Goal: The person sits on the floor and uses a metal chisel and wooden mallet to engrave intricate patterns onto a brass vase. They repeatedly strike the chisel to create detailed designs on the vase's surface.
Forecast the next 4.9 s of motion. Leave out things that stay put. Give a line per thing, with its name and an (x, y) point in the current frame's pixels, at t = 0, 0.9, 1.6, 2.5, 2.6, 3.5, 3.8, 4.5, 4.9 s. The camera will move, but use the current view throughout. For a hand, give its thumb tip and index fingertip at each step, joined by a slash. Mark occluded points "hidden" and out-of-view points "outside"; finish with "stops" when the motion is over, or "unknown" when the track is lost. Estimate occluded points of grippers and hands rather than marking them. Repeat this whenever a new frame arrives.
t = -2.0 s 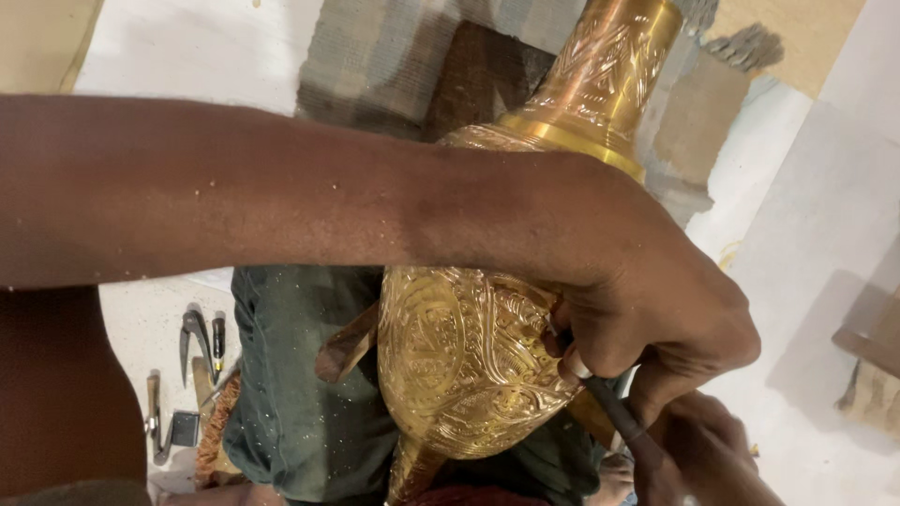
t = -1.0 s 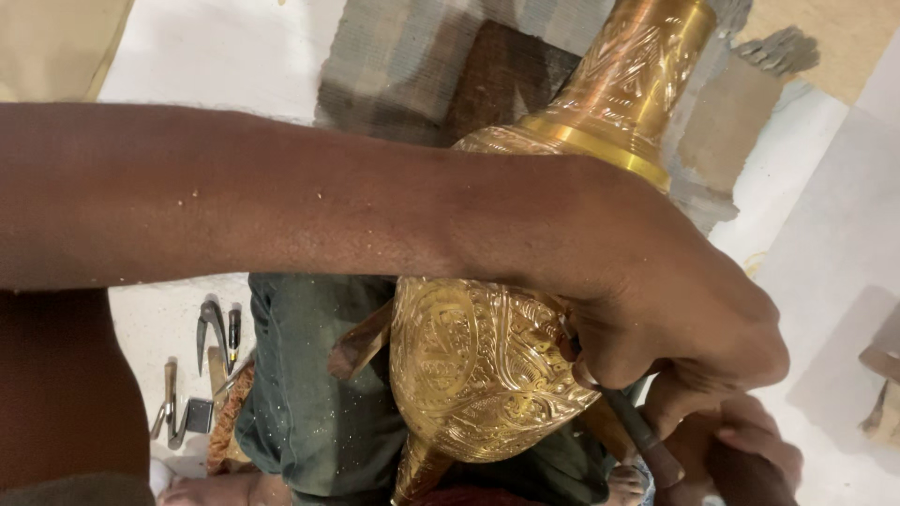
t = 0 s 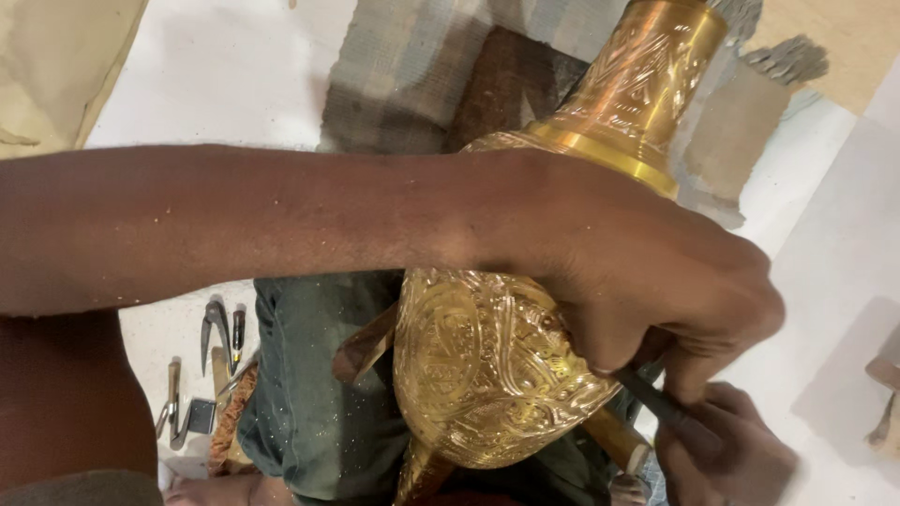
dark metal chisel: (650, 395) (667, 359) (676, 357) (672, 328) (676, 327) (663, 310) (653, 299) (645, 291) (487, 151)
wooden stick mallet: (696, 443) (691, 424) (735, 436) (867, 388) (790, 436) (865, 351) outside outside outside
left hand: (626, 363)/(651, 335) (642, 345)/(630, 339) (649, 345)/(631, 353) (628, 307)/(610, 314) (632, 306)/(642, 319) (606, 293)/(659, 310) (590, 294)/(627, 307) (593, 287)/(658, 290) (505, 168)/(521, 145)
right hand: (681, 428)/(686, 414) (727, 409)/(742, 430) (729, 406)/(738, 390) (848, 439)/(850, 434) (828, 433)/(815, 432) (831, 408)/(810, 408) (829, 411)/(818, 406) (831, 415)/(837, 395) (761, 388)/(784, 384)

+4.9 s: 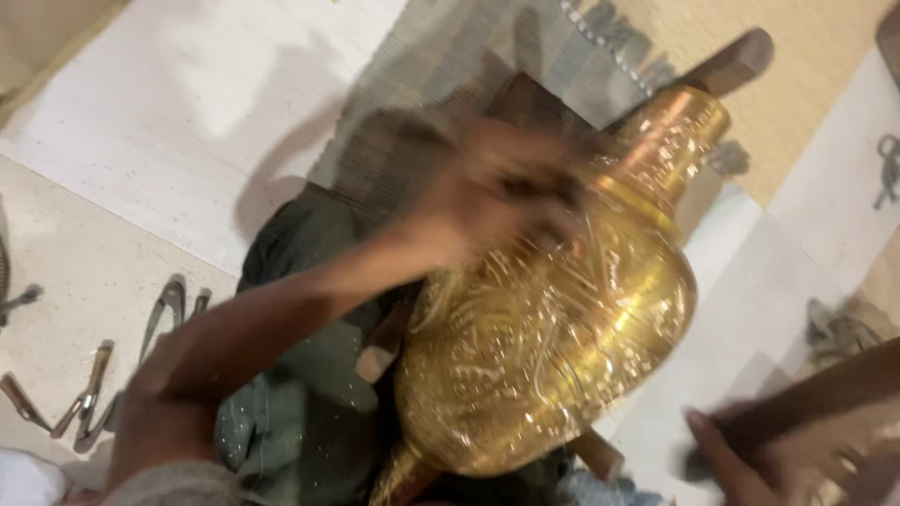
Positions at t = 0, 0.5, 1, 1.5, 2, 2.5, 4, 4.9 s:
engraved brass vase: (546, 302) (546, 302) (546, 302) (546, 302) (546, 302) (528, 313) outside (580, 396)
dark metal chisel: (541, 190) (285, 368) outside (415, 464) (381, 433) hidden hidden (792, 174)
wooden stick mallet: (809, 408) (588, 452) (579, 481) stops
left hand: (553, 207)/(575, 191) (303, 337)/(282, 318) outside/(592, 472) (391, 482)/(407, 418) (377, 457)/(387, 402) (536, 154)/(507, 158) unknown
right hand: (685, 420)/(703, 418) (566, 451)/(580, 437) outside outside outside/(476, 467) outside/(430, 415) outside outside

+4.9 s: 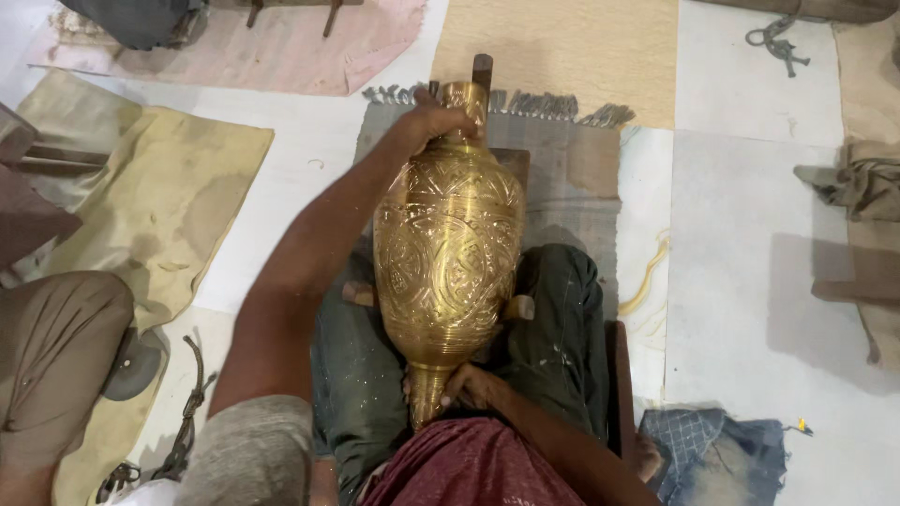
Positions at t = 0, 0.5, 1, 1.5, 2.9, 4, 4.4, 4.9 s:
dark metal chisel: (433, 93) (400, 78) (293, 309) (402, 226) (424, 211) (430, 246) (434, 237) hidden
wooden stick mallet: (620, 398) (620, 398) (624, 400) (637, 394) (579, 313) (409, 167) (438, 167) (405, 157)
left hand: (520, 125)/(461, 97) (457, 95)/(398, 68) (314, 299)/(304, 287) (412, 236)/(407, 212) (445, 218)/(418, 188) (429, 245)/(419, 224) (432, 234)/(423, 239) (456, 236)/(435, 239)
right hand: (412, 399)/(367, 373) (420, 395)/(429, 348) (603, 424)/(626, 388) (604, 419)/(617, 398) (560, 374)/(567, 364) (546, 218)/(541, 184) (485, 172)/(478, 150) (440, 137)/(465, 154)

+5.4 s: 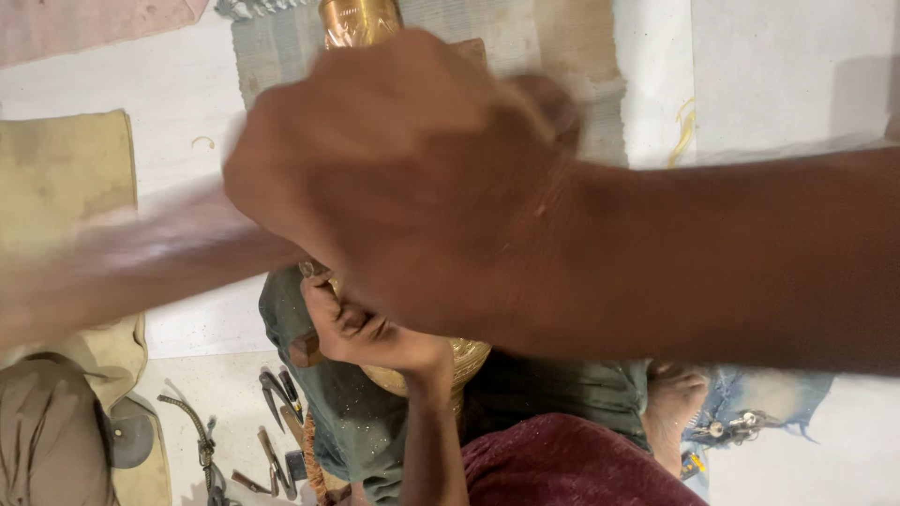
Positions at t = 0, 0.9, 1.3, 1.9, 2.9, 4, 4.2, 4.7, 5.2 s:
wooden stick mallet: (232, 242) (242, 242) (245, 244) (362, 222) (296, 227) (367, 218) (369, 213) (362, 229) (388, 230)
left hand: (378, 275)/(374, 287) (402, 268)/(367, 266) (382, 280)/(364, 268) (380, 272)/(357, 268) (411, 268)/(393, 286) (390, 265)/(392, 307) (384, 279)/(386, 292) (402, 281)/(394, 283) (392, 279)/(395, 294)
right hand: (346, 222)/(369, 184) (366, 205)/(371, 194) (340, 221)/(357, 194) (358, 207)/(378, 178) (389, 218)/(404, 186) (486, 204)/(462, 140) (475, 209)/(476, 153) (480, 222)/(470, 167) (479, 221)/(471, 178)

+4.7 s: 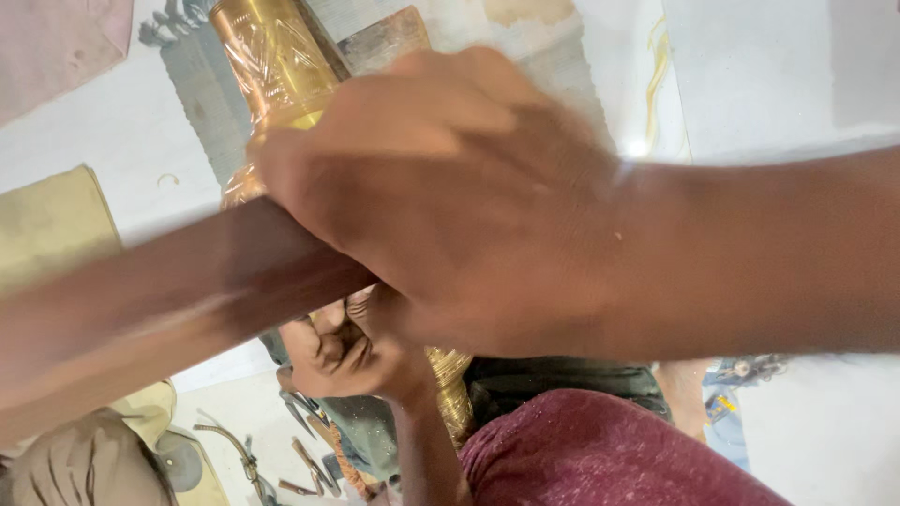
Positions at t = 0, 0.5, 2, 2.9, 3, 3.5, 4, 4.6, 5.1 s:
dark metal chisel: hidden hidden (339, 285) (338, 282) (338, 282) (338, 277) (343, 286) (350, 298) (360, 289)
wooden stick mallet: (239, 281) (271, 274) (308, 259) (320, 267) (320, 236) (284, 227) (276, 253) (324, 244) (354, 249)
left hand: (358, 293)/(348, 298) (345, 294)/(350, 310) (354, 294)/(361, 296) (360, 280)/(354, 332) (355, 292)/(335, 299) (360, 290)/(346, 305) (350, 297)/(342, 315) (377, 289)/(367, 307) (362, 281)/(365, 316)
right hand: (381, 239)/(352, 183) (381, 236)/(357, 194) (396, 253)/(362, 195) (398, 246)/(356, 175) (399, 240)/(358, 168) (408, 233)/(362, 145) (410, 247)/(365, 157) (423, 263)/(386, 177) (490, 245)/(456, 191)

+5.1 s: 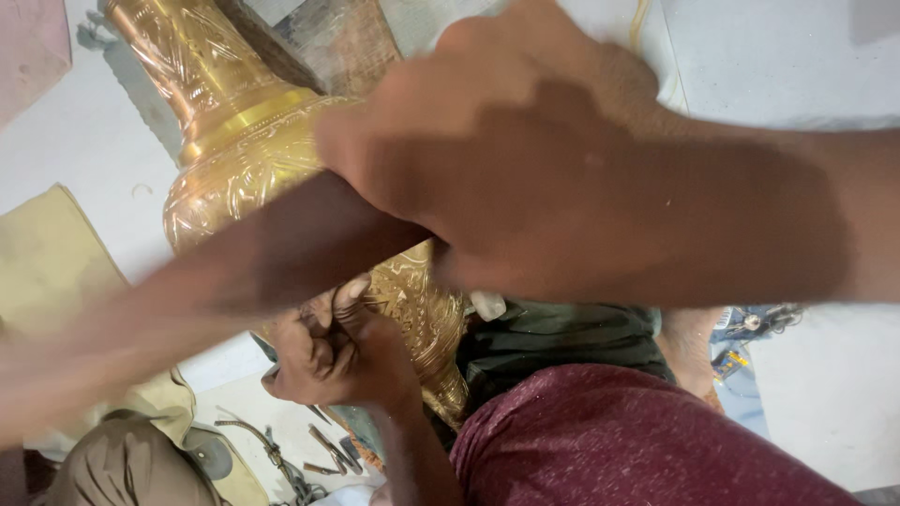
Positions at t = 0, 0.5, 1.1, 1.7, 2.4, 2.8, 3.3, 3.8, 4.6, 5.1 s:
engraved brass vase: (312, 225) (312, 225) (312, 225) (316, 240) stops
dark metal chisel: (321, 287) (330, 277) (203, 348) (150, 196) (281, 252) (288, 252) (277, 262) (300, 264) (288, 270) (279, 267)
wooden stick mallet: (281, 253) (270, 246) (424, 66) (479, 121) (589, 144) (461, 177) (263, 160) (207, 266) (214, 254) (194, 207)
left hand: (322, 277)/(332, 313) (336, 281)/(331, 302) (196, 362)/(172, 338) (169, 194)/(121, 150) (307, 260)/(232, 225) (309, 267)/(239, 247) (299, 272)/(229, 266) (301, 261)/(259, 273) (289, 269)/(278, 258) (302, 279)/(246, 266)
right hand: (442, 228)/(392, 172) (364, 235)/(318, 184) (458, 168)/(437, 53) (455, 169)/(405, 121) (580, 251)/(593, 236) (562, 248)/(542, 172) (466, 180)/(237, 148) (348, 227)/(163, 205) (359, 213)/(204, 185) (364, 235)/(270, 170)

